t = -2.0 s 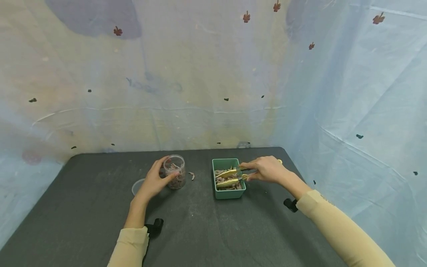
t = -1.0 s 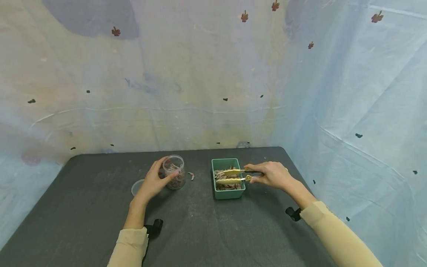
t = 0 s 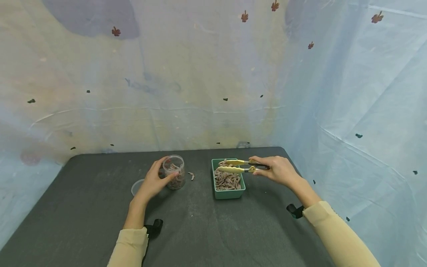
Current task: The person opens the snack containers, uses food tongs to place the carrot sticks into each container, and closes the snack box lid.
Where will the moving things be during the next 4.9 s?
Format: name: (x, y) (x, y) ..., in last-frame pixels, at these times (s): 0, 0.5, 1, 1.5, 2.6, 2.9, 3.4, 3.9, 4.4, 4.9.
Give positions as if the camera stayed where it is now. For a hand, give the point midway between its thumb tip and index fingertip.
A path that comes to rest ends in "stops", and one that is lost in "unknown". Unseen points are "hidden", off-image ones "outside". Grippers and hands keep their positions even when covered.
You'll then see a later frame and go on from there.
yellow-tipped metal food tongs: (250, 165) (251, 164) (246, 159) (236, 155) (203, 154) (200, 156) (199, 157) (204, 156) (225, 156) (244, 160)
bunch of brownish carrot sticks: (225, 165) (225, 163) (221, 158) (209, 154) (176, 157) (175, 159) (173, 169) hidden hidden hidden
right hand: (249, 167) (249, 166) (245, 162) (235, 156) (201, 155) (197, 157) (197, 158) (202, 157) (223, 157) (242, 161)

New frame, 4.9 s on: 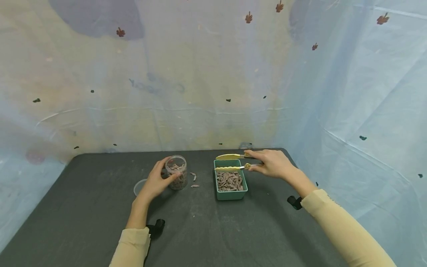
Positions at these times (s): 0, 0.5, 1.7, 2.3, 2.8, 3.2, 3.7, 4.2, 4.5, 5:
yellow-tipped metal food tongs: (246, 161) (249, 169) (242, 172) (242, 171) (243, 172) (244, 171) (248, 170) (251, 165) (250, 163) (242, 157)
bunch of brownish carrot sticks: hidden hidden hidden (226, 178) (226, 178) (226, 177) (227, 173) (226, 167) (225, 166) (216, 159)
right hand: (244, 162) (246, 169) (240, 172) (240, 173) (241, 174) (242, 173) (246, 172) (249, 166) (248, 165) (242, 158)

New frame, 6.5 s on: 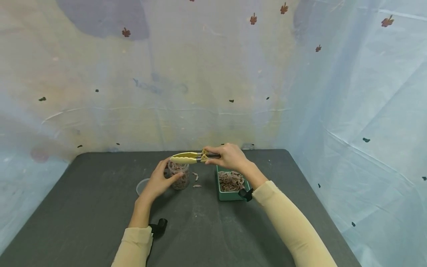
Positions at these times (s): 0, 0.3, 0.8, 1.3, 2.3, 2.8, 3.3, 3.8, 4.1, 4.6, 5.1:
yellow-tipped metal food tongs: (203, 156) (202, 157) (203, 157) (210, 153) (262, 152) (275, 164) (275, 175) (274, 179) (275, 181) stops
right hand: (201, 157) (200, 158) (201, 158) (207, 154) (262, 151) (273, 164) (274, 174) (274, 179) (275, 181) (274, 184) (272, 168)

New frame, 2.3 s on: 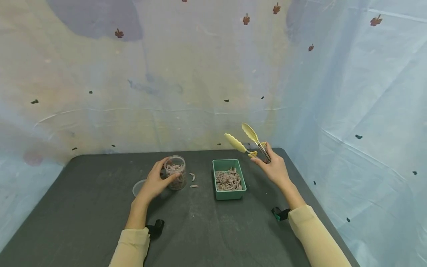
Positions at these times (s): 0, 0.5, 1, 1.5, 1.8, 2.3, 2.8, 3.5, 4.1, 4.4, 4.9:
yellow-tipped metal food tongs: (258, 151) (271, 163) (271, 173) (270, 178) (271, 179) stops
right hand: (257, 150) (269, 163) (270, 172) (270, 177) (271, 180) (271, 183) (268, 167) (231, 151) (198, 155) (186, 161) (177, 168)

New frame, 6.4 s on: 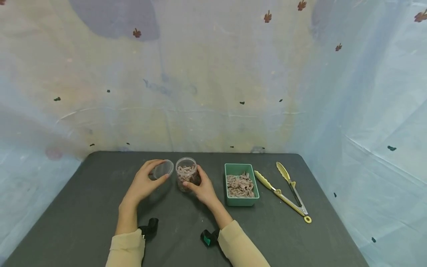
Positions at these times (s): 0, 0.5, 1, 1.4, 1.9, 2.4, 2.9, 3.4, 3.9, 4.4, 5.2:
round clear plastic lid: (162, 170) (176, 163) (184, 163) stops
left hand: (164, 168) (178, 163) (186, 164) (186, 165) (186, 166) (184, 165) stops

